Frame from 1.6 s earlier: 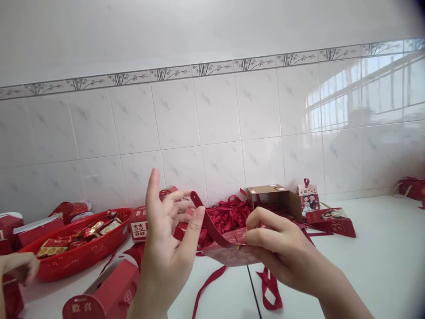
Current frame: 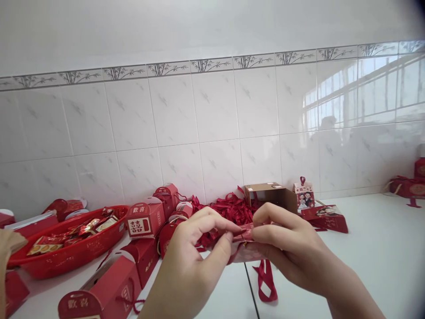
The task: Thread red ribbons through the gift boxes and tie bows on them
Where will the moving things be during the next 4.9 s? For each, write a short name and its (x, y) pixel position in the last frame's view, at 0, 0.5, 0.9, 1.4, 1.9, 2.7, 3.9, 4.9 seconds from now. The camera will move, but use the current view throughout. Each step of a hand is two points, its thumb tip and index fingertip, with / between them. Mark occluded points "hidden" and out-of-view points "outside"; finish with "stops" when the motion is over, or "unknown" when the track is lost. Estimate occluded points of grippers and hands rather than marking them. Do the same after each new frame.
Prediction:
flat red gift bag with strap: (240, 243) (242, 239) (241, 231) (240, 233) (236, 235) (247, 240) (236, 272) (272, 183)
left hand: (235, 231)/(246, 237) (240, 238)/(245, 248) (226, 222)/(248, 218) (227, 218)/(251, 240) (223, 214)/(241, 241) (234, 220)/(243, 205) (242, 210)/(243, 219) (229, 204)/(217, 193)
right hand: (257, 237)/(249, 247) (259, 239)/(247, 251) (267, 236)/(261, 259) (266, 235)/(262, 254) (259, 235)/(248, 246) (261, 225)/(270, 236) (234, 236)/(237, 233) (303, 180)/(299, 182)

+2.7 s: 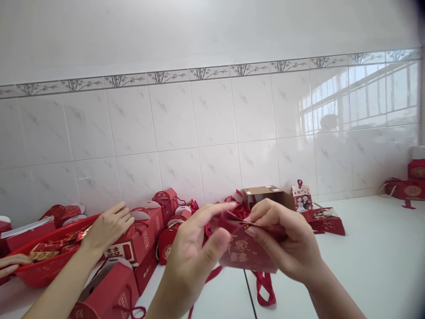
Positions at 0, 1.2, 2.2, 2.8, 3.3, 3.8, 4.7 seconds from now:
flat red gift bag with strap: (247, 245) (237, 277) (271, 186) (363, 204) stops
left hand: (229, 223)/(238, 209) (238, 214)/(239, 223) (227, 208)/(215, 198) (227, 210)/(216, 200) (226, 208)/(217, 200) (241, 263)/(236, 252) outside/(230, 298)
right hand: (255, 228)/(264, 238) (230, 240)/(234, 236) (298, 183)/(295, 186) (288, 186)/(282, 181) (254, 207)/(249, 203) (254, 271)/(251, 257) (268, 309)/(269, 283)

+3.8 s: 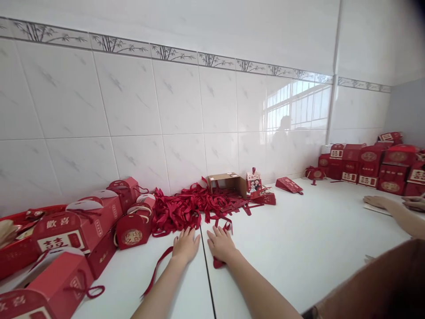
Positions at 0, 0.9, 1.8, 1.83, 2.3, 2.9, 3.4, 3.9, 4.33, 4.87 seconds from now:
long red ribbon: (161, 260) (161, 260) outside outside outside outside (140, 288) (159, 251) (162, 239) (160, 231)
left hand: (199, 236)/(195, 230) (192, 275)/(187, 263) (182, 278)/(179, 270) (181, 279)/(178, 271) (176, 277)/(170, 271) (160, 268)/(154, 265) (179, 249)/(174, 247) (196, 235)/(191, 234) (192, 238)/(192, 242) (181, 225)/(181, 228)
right hand: (208, 240)/(208, 231) (215, 262)/(219, 246) (217, 261)/(217, 255) (216, 263)/(216, 257) (222, 270)/(215, 264) (218, 267)/(217, 257) (208, 268)/(213, 247) (205, 227)/(211, 222) (210, 229)/(210, 234) (211, 229)/(209, 230)

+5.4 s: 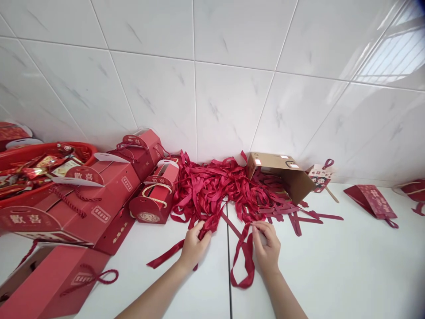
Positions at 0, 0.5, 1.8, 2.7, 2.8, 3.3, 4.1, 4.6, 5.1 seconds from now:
long red ribbon: (175, 250) (177, 246) (177, 246) (176, 247) (175, 250) (187, 248) (236, 255) (235, 243) (235, 243)
looped red ribbon: (243, 261) (243, 263) (244, 265) (243, 264) (244, 265) (252, 317) outside (251, 292) (251, 291)
left hand: (211, 230)/(213, 231) (212, 231)/(215, 228) (213, 231)/(216, 228) (214, 229)/(214, 229) (214, 228)/(214, 230) (218, 240)/(222, 235) (153, 219)/(163, 200) (86, 199)/(79, 182) unknown
right hand: (256, 230)/(253, 227) (241, 231)/(244, 245) (236, 228)/(238, 239) (240, 226)/(240, 236) (241, 227)/(241, 236) (237, 236)/(236, 225) (249, 235)/(251, 232) (251, 226)/(253, 223) (251, 226)/(254, 224)

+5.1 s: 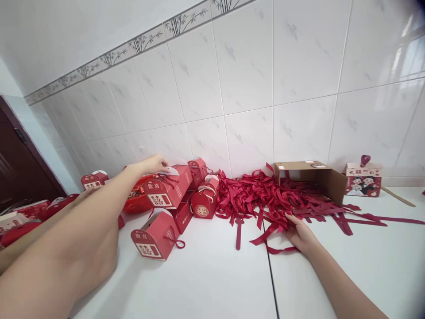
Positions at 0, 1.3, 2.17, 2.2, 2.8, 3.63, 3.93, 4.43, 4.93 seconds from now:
long red ribbon: (271, 230) (271, 229) (269, 229) (268, 229) (269, 228) (269, 227) (259, 227) (265, 225) (331, 251)
looped red ribbon: (282, 248) (281, 247) (276, 241) (276, 241) (277, 240) (278, 240) (292, 226) (304, 234) (376, 287)
dark red gift box with gold emblem: (196, 173) (196, 173) (196, 173) (196, 173) (196, 173) (193, 165) (195, 172) (203, 198) (229, 250)
small red double-happiness gift box: (202, 166) (202, 166) (202, 166) (202, 166) (202, 166) (201, 154) (207, 156) (227, 163) (240, 212)
right hand: (283, 215)/(286, 212) (284, 215)/(286, 212) (281, 214)/(282, 211) (281, 214)/(282, 212) (281, 214)/(282, 211) (282, 212)/(283, 211) (260, 218)/(257, 215) (261, 237)/(260, 233) (330, 258)/(313, 244)

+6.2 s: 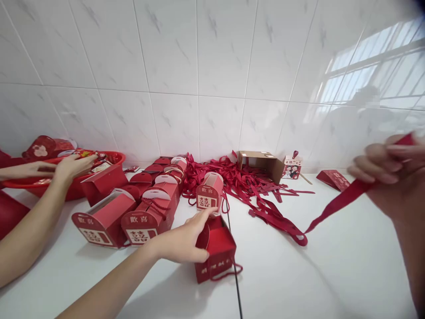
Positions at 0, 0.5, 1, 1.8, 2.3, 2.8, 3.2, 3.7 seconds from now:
long red ribbon: (339, 203) (265, 273) (272, 283) (238, 253) (229, 283) (230, 280) (226, 278) (226, 279)
dark red gift box with gold emblem: (215, 250) (212, 267) (212, 267) (203, 267) (207, 270) (206, 270) (208, 271) (209, 273)
left hand: (205, 256)/(217, 211) (208, 248)/(223, 242) (224, 241)/(231, 240) (208, 226)/(208, 221) (185, 247)/(184, 240) (189, 250)/(188, 241) (187, 239)/(191, 249) (191, 233)/(191, 250)
right hand: (359, 156)/(381, 177) (242, 230)/(237, 249) (233, 239)/(231, 233) (229, 223)/(229, 230) (206, 248)/(221, 262) (202, 239)/(203, 247) (199, 240)/(207, 246) (203, 242)/(211, 246)

